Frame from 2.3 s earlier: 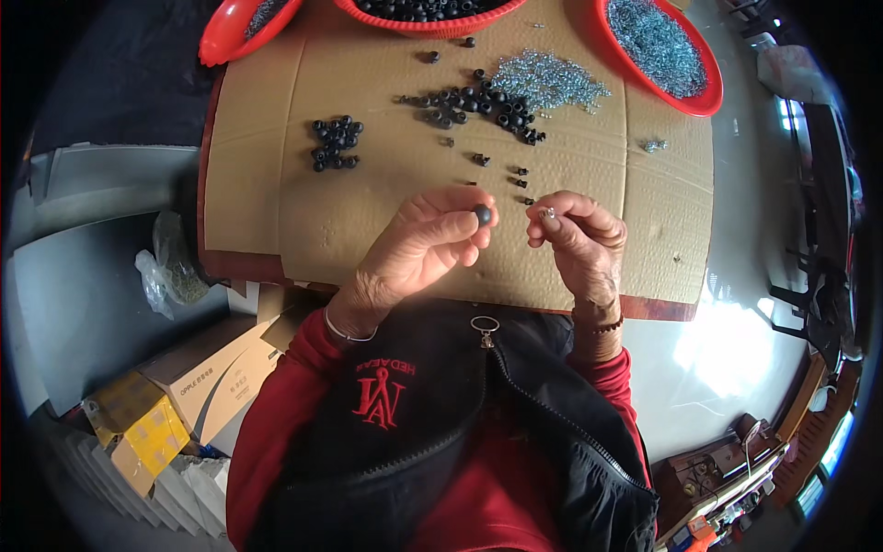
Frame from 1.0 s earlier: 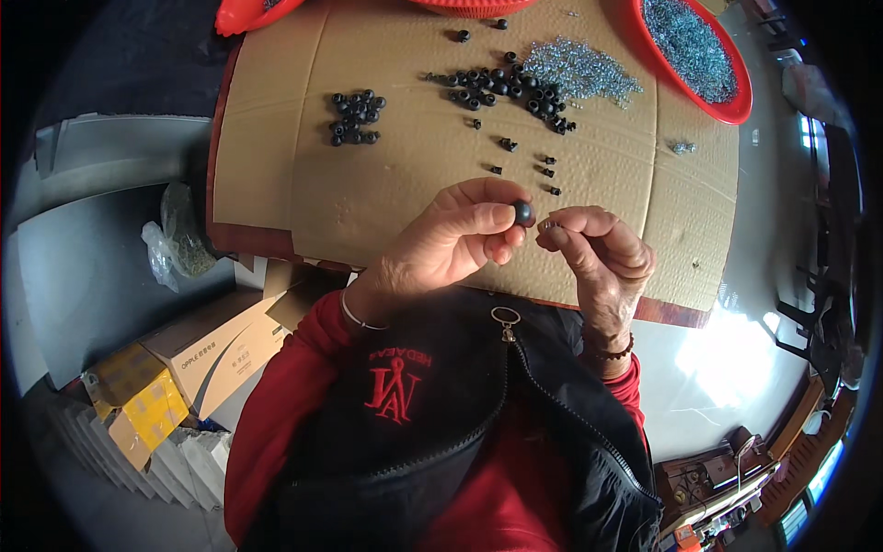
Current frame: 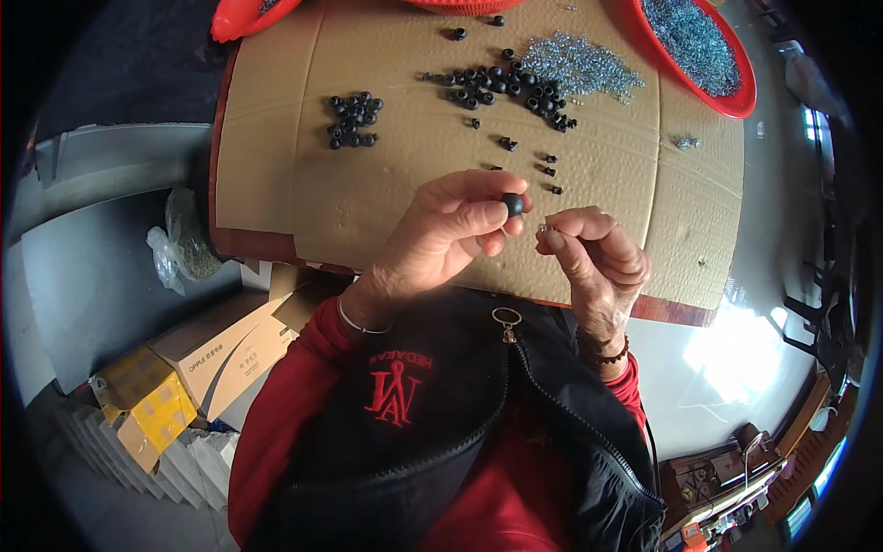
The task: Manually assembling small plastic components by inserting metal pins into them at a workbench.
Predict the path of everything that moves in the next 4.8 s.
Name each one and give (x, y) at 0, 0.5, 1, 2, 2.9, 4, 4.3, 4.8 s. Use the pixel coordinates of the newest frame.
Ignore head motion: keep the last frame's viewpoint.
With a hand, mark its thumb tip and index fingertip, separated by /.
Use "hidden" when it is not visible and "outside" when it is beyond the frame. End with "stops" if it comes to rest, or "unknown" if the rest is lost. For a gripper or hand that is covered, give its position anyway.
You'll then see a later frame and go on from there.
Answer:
black plastic ball shell: (512, 204) (513, 208) (515, 207) (524, 229) (506, 241) (501, 210) (516, 221) (520, 231)
small black plastic plunger: (548, 171) (548, 171) (548, 171) (548, 171) (548, 171) (548, 214) (556, 226) (540, 240)
left hand: (493, 210)/(514, 179) (498, 214)/(510, 188) (500, 212)/(509, 184) (510, 230)/(522, 219) (493, 238)/(501, 230) (484, 207)/(502, 193) (493, 217)/(511, 204) (499, 226)/(517, 215)

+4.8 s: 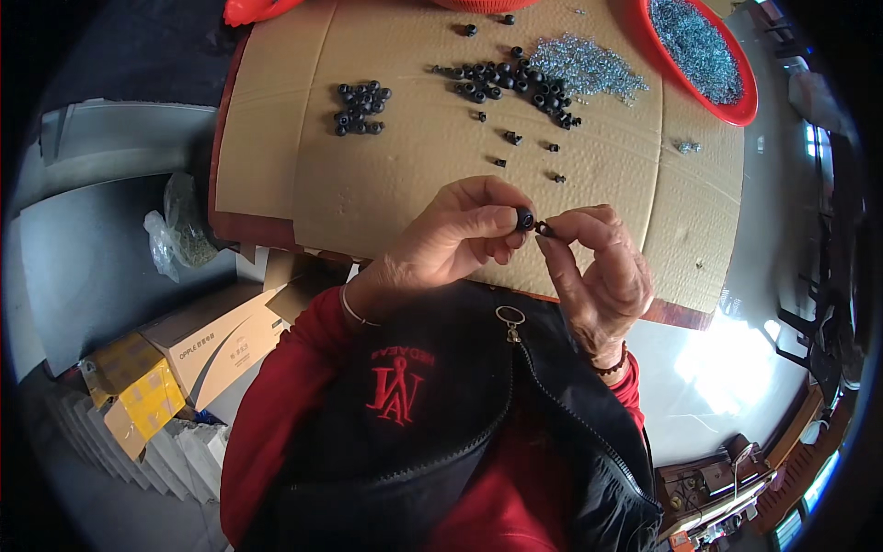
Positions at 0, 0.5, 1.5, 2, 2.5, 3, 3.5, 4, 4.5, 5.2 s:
black plastic ball shell: (524, 219) (527, 224) (508, 255) (481, 228) hidden hidden hidden hidden hidden hidden
bunch of assembled black cord locks: (362, 108) (362, 108) (362, 108) (362, 108) (373, 102) (380, 109) hidden hidden hidden hidden
left hand: (503, 213)/(521, 204) (510, 216)/(521, 209) (500, 250)/(515, 204) (469, 224)/(474, 199) (390, 101)/(377, 82) (401, 117)/(401, 102) (319, 166)/(317, 159) (287, 227)/(281, 222) (284, 252)/(272, 249) (340, 193)/(334, 186)
right hand: (548, 237)/(562, 225) (547, 235)/(555, 225) (509, 282)/(504, 245) (488, 249)/(482, 217) (539, 212)/(536, 195) (415, 134)/(406, 110) (340, 172)/(325, 152) (316, 192)/(303, 177) (325, 193)/(311, 181) (518, 179)/(509, 167)

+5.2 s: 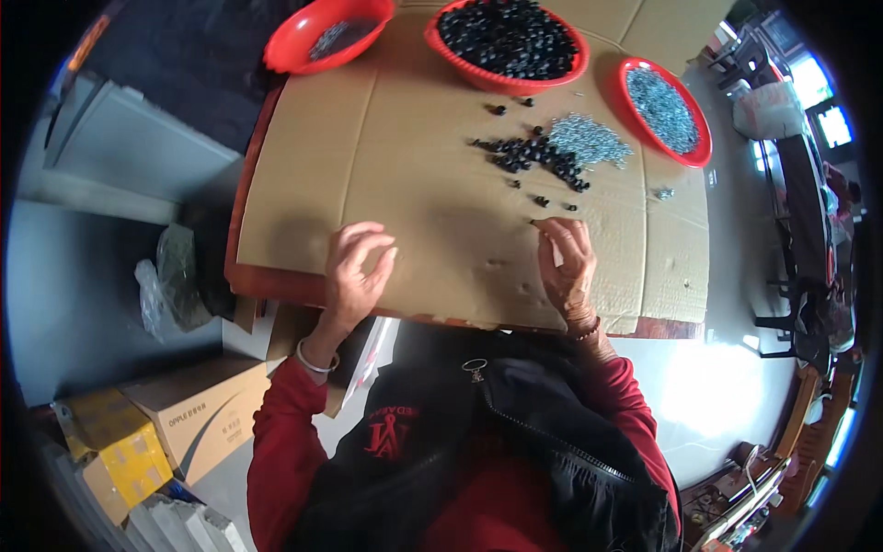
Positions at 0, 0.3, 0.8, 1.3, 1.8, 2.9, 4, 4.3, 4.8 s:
small metal spring: hidden hidden hidden hidden hidden (608, 239) (585, 239) (589, 244) (593, 247)
left hand: (387, 250)/(386, 242) (491, 200)/(496, 189) (563, 180)/(567, 166) (521, 198)/(526, 186) (558, 218)/(565, 205) (547, 229)/(554, 219) (579, 240)/(580, 234) (585, 247)/(586, 236) (589, 250)/(590, 239)
right hand: (548, 234)/(543, 223) (601, 183)/(602, 173) (579, 170)/(577, 156) (599, 222)/(597, 210) (617, 237)/(620, 224) (613, 243)/(612, 234) (591, 249)/(590, 242) stops

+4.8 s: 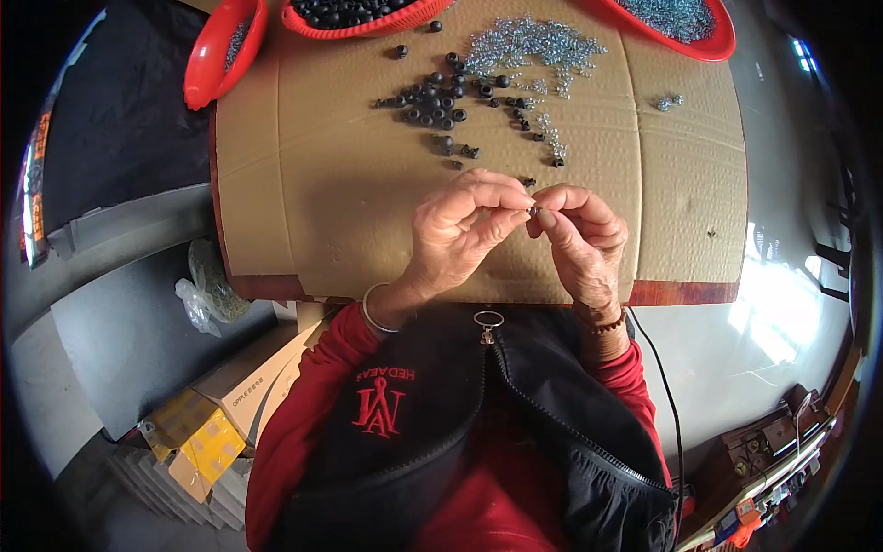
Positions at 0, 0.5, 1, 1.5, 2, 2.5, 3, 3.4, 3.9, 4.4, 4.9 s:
black plastic ball shell: (444, 142) (444, 142) (443, 138) (453, 172) (473, 204) (478, 206) (489, 210) (480, 227) (472, 224) (464, 221) (466, 217)
small metal spring: (534, 210) (545, 203) (554, 197) (563, 192) (519, 205) hidden hidden hidden hidden hidden hidden
left hand: (525, 217)/(521, 203) (418, 170)/(407, 154) (456, 147)/(447, 133) (435, 168)/(457, 156) (456, 195)/(476, 173) (459, 198)/(474, 183) (476, 207)/(483, 191) (471, 227)/(478, 212) (469, 231)/(475, 217) (458, 220)/(462, 206) (461, 219)/(467, 205)
right hand: (543, 216)/(540, 207) (583, 205)/(582, 194) (586, 204)/(585, 194) (571, 203)/(572, 191) (533, 211)/(527, 205) (554, 199)/(554, 192) (516, 218)/(517, 204) (502, 233)/(504, 228) (495, 237)/(499, 228) (489, 224)/(490, 218) (496, 222)/(493, 218)

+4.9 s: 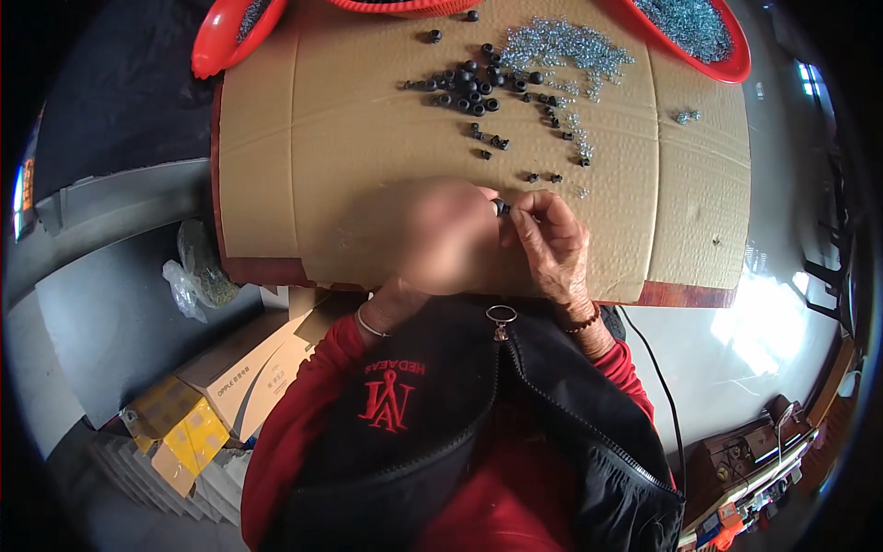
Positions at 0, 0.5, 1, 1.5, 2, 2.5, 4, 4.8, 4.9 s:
black plastic ball shell: (497, 208) (494, 209) (492, 193) (487, 189) (505, 209) (561, 241) (529, 269) (507, 216) (511, 218)
small black plastic plunger: (506, 210) (503, 213) (531, 197) (561, 180) (561, 180) (561, 180) (561, 180) (565, 199) (563, 210)
small metal spring: (582, 192) (582, 192) (587, 204) (592, 218) (598, 235) (591, 251) hidden hidden hidden
left hand: (484, 211)/(490, 198) (477, 208)/(481, 196) (483, 196)/(483, 185) (476, 192)/(474, 182) (485, 210)/(487, 195) (530, 237)/(536, 220) (511, 265)/(524, 258) (489, 215)/(504, 199) (491, 216)/(506, 200)
right hand: (516, 216)/(514, 212) (509, 220)/(510, 212) (547, 189)/(546, 172) (592, 201)/(593, 188) (587, 243)/(609, 232) (584, 255)/(604, 252) (528, 280)/(543, 268) (568, 205)/(565, 192) (566, 213)/(562, 197)

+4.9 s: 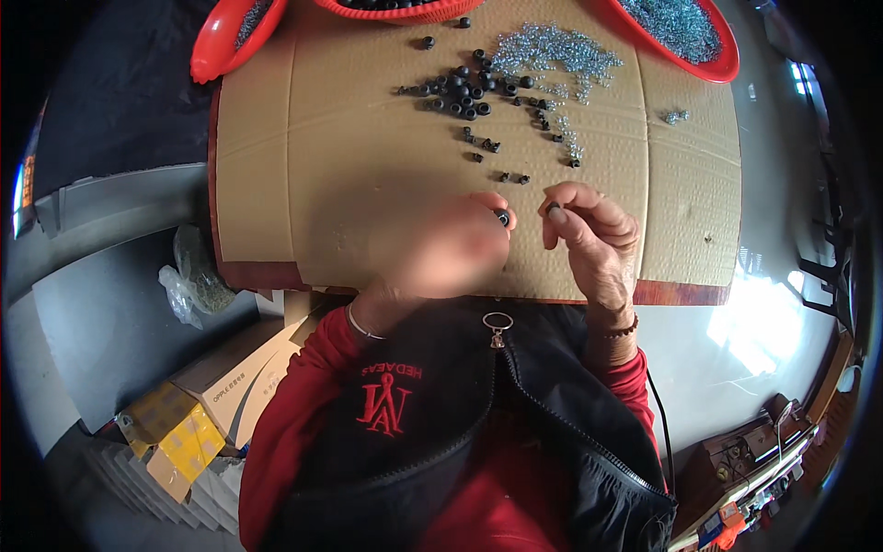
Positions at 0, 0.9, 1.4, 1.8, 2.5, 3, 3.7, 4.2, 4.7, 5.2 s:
black plastic ball shell: (502, 217) (530, 231) (524, 233) (519, 262) (432, 198) (341, 142) stops
small black plastic plunger: (553, 208) (545, 241) (532, 240) hidden hidden hidden hidden hidden hidden hidden
black plastic ball shell: hidden hidden hidden hidden hidden hidden hidden (481, 110) (500, 179) (507, 200)
small metal spring: hidden hidden hidden hidden hidden hidden hidden hidden (569, 192) (559, 219)
left hand: (483, 216)/(498, 200) (507, 223)/(520, 211) (506, 232)/(511, 219) (509, 255)/(515, 203) (420, 206)/(418, 186) (346, 145)/(337, 132) (445, 136)/(436, 122) (481, 120)/(480, 102) (493, 194)/(498, 163) (494, 211)/(501, 182)
right hand: (557, 212)/(553, 197) (543, 250)/(556, 236) (533, 253)/(544, 240) (519, 288)/(511, 249) (513, 234)/(521, 211) (569, 161)/(583, 151) (570, 173)/(572, 160) (581, 170)/(584, 161) (571, 199)/(569, 186) (566, 221)/(561, 200)

